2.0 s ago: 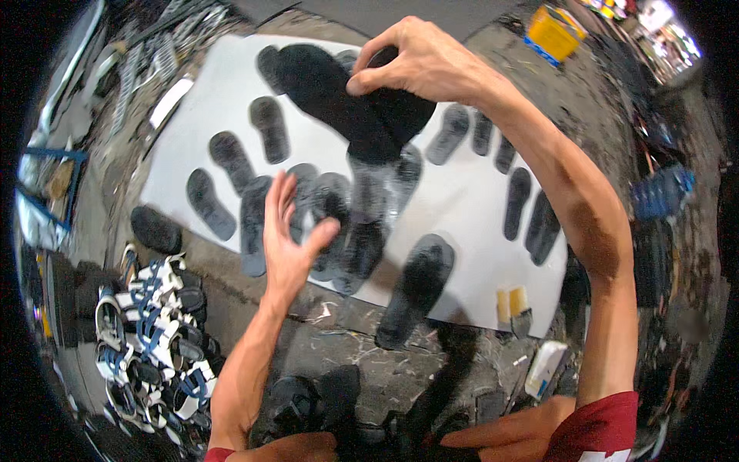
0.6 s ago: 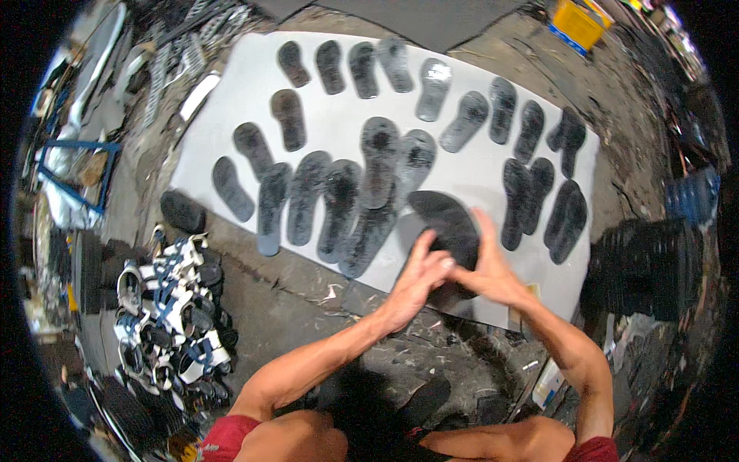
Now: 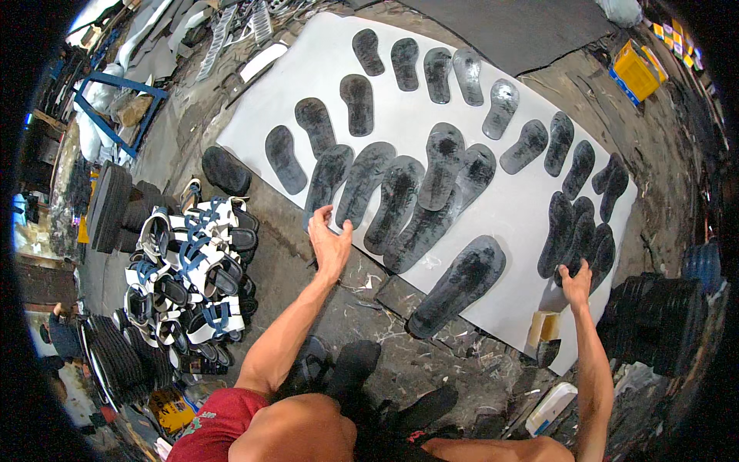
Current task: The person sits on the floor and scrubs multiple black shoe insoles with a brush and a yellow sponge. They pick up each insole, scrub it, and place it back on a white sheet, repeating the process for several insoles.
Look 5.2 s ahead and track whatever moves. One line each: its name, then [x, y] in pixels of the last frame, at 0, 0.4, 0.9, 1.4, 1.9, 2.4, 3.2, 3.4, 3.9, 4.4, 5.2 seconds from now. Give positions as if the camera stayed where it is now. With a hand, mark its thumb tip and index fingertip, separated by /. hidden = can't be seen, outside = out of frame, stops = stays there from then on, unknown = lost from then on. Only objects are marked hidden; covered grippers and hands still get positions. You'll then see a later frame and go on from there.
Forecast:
black insole: [363, 185] [364, 184] [365, 189] [390, 236] [545, 290] [565, 244] [555, 222] stops
black insole: [327, 182] [327, 182] [327, 182] [327, 182] [327, 182] [326, 183] [372, 200] [506, 266] [582, 245] [581, 237] [581, 237]
black insole: [285, 159] [285, 159] [285, 159] [285, 159] [285, 159] [285, 159] [285, 159] [285, 159] [285, 159] [288, 153] [525, 249]
left hand: [347, 222]/[330, 207] [364, 225]/[336, 200] [336, 204]/[343, 220] [353, 271]/[356, 272] [448, 309]/[446, 276] [328, 226]/[292, 205] [355, 262]/[354, 252] [450, 333]/[430, 290] [406, 269]/[408, 257] [312, 172]/[274, 176] [490, 302]/[481, 264]
right hand: [562, 265]/[584, 257] [554, 272]/[568, 248] [511, 290]/[515, 278] [462, 310]/[459, 293] [574, 267]/[545, 264] [588, 223]/[572, 218] [480, 262]/[478, 244] [511, 254]/[477, 234] [601, 246]/[586, 250] [561, 270]/[566, 263] [553, 238]/[525, 229]

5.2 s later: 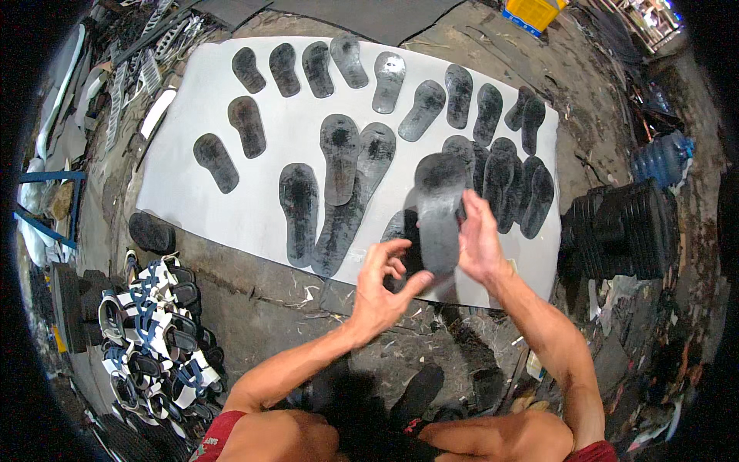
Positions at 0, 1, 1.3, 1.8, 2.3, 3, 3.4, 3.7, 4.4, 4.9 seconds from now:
black insole: [440, 214] [449, 170] stops
black insole: [246, 126] [269, 142] [308, 164] [278, 164] [330, 169] [478, 186] stops
black insole: [216, 162] [216, 162] [216, 162] [216, 162] [216, 162] [216, 162] [217, 156] [267, 159] [539, 207] [536, 201]
left hand: [426, 277]/[404, 242] [263, 157]/[267, 163] [310, 163]/[287, 180] [315, 168]/[275, 179] [359, 218]/[295, 188] [287, 183]/[265, 175] [240, 169]/[212, 190] [268, 174]/[266, 184] [363, 197]/[333, 180] [352, 181]/[313, 163]
right hand: [472, 191]/[441, 192] [440, 227]/[432, 228] [404, 219]/[395, 227] [407, 234]/[396, 239] [436, 196]/[402, 203] [511, 196]/[512, 198] [484, 232]/[490, 216] [451, 225]/[437, 221] [565, 217]/[554, 222] [509, 224]/[518, 212]

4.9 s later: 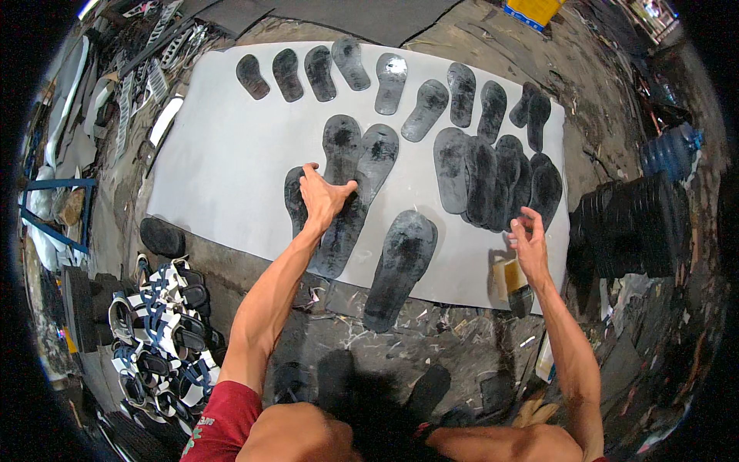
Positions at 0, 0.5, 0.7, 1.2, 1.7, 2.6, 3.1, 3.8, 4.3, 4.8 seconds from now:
black insole: [341, 154] [329, 147] [324, 146] [324, 146] [324, 146] [324, 146] [324, 146] [324, 146] hidden hidden
black insole: [339, 237] [339, 237] [342, 217] [317, 192] [290, 138] stops
black insole: [376, 159] [376, 159] [376, 159] [376, 159] [376, 159] [361, 145] [351, 157] stops
black insole: [297, 206] [297, 206] [297, 206] [297, 206] [297, 206] [297, 206] [297, 206] [252, 218] [313, 142] [320, 149]
left hand: [353, 183]/[314, 168] [337, 182]/[302, 167] [360, 249]/[319, 219] [292, 206]/[308, 210] [302, 150]/[274, 146] [356, 191]/[339, 159] [314, 242]/[278, 229] [240, 248]/[255, 250] [324, 165]/[298, 153] [319, 215]/[302, 196]
right hand: [512, 221]/[521, 209] [505, 227]/[512, 216] [503, 229]/[508, 219] [496, 233]/[498, 223] [486, 238]/[487, 231] [489, 246]/[489, 238] [485, 249]/[485, 242] [482, 248]/[481, 240] [484, 255]/[483, 248] [496, 264]/[496, 255]

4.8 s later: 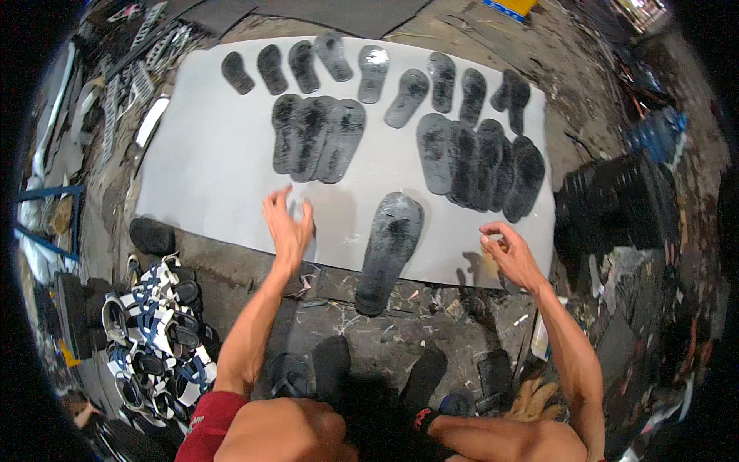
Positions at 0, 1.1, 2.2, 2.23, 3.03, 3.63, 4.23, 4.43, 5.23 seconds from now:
black insole: [389, 252] [390, 247] [341, 121] [334, 112] [335, 144] stops
small black brush: hidden [509, 275] [509, 275] [509, 275] [509, 272] [505, 253] [500, 251] [513, 252] [514, 285]
left hand: [306, 204]/[289, 187] [390, 295]/[363, 269] [307, 148]/[308, 156] [314, 143]/[309, 149] [369, 290]/[340, 256] [382, 305]/[354, 278] [382, 304]/[354, 279] stops
right hand: [484, 241]/[483, 233] [436, 327]/[433, 324] [400, 360]/[401, 354] [401, 359]/[401, 353] [515, 282]/[512, 281] [504, 258]/[510, 245] [501, 255]/[507, 243] [515, 248]/[519, 243] [520, 282]/[517, 282]

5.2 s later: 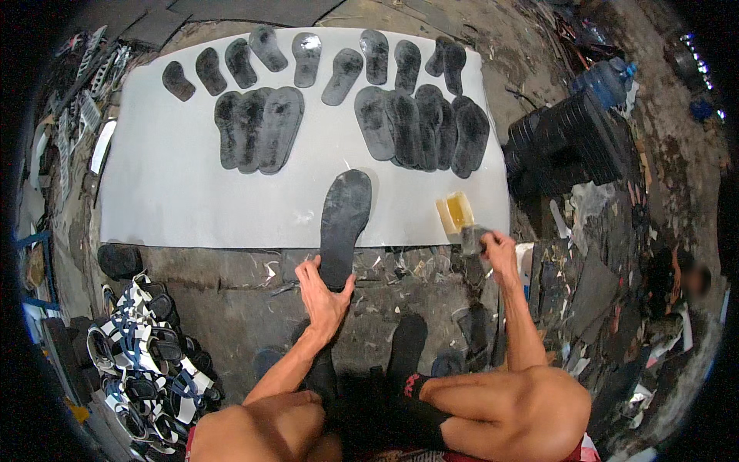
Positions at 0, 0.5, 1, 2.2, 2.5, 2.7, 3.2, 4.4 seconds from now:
black insole: [343, 229] [342, 231] [340, 231] [341, 222] [340, 226] [343, 226] [338, 224] [266, 236]
small black brush: [475, 239] [366, 191] [346, 186] [359, 191] [340, 249] [345, 252] [347, 186] [349, 211]
left hand: [352, 277]/[320, 257] [350, 278]/[318, 260] [353, 280]/[321, 262] [353, 275]/[318, 250] [326, 279]/[315, 254] [332, 279]/[319, 254] [344, 270]/[320, 245] [278, 280]/[243, 255]
right hand: [481, 237]/[478, 237] [371, 193]/[375, 184] [355, 182]/[350, 172] [366, 197]/[360, 178] [360, 260]/[342, 244] [359, 262]/[352, 243] [358, 190]/[347, 176] [361, 206]/[364, 194]

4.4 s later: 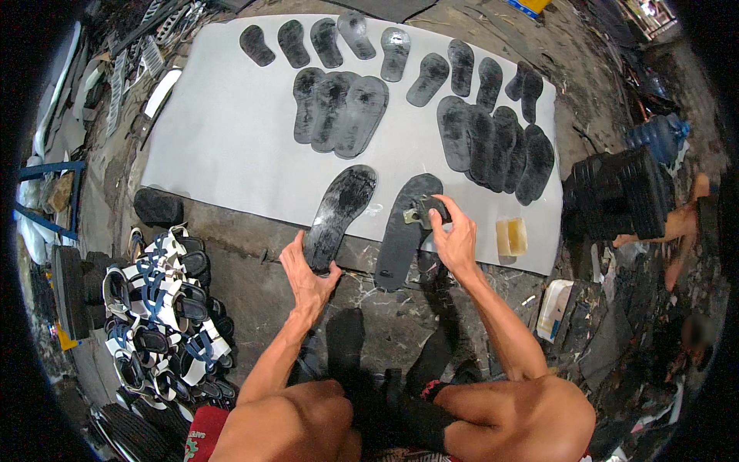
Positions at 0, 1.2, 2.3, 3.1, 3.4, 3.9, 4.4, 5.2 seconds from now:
black insole: [338, 217] [290, 107] stops
black insole: [404, 233] [404, 233] [404, 235] [408, 229] [416, 219] [408, 227] [408, 222] [404, 203]
small black brush: [427, 213] [441, 202] [380, 232] [432, 213] [439, 179] [425, 211] [413, 196] [483, 197]
left hand: [331, 262]/[302, 230] [295, 140]/[271, 138] [395, 288]/[394, 259] [398, 290]/[395, 259] [404, 274]/[400, 244] [394, 277]/[390, 247] [391, 266]/[384, 243] [375, 241]/[364, 206]
right hand: [435, 211]/[439, 199] [440, 201]/[445, 191] [404, 220]/[386, 211] [439, 222]/[432, 202] [444, 188]/[438, 170] [427, 222]/[423, 205] [428, 206]/[416, 189] [487, 198]/[486, 185]

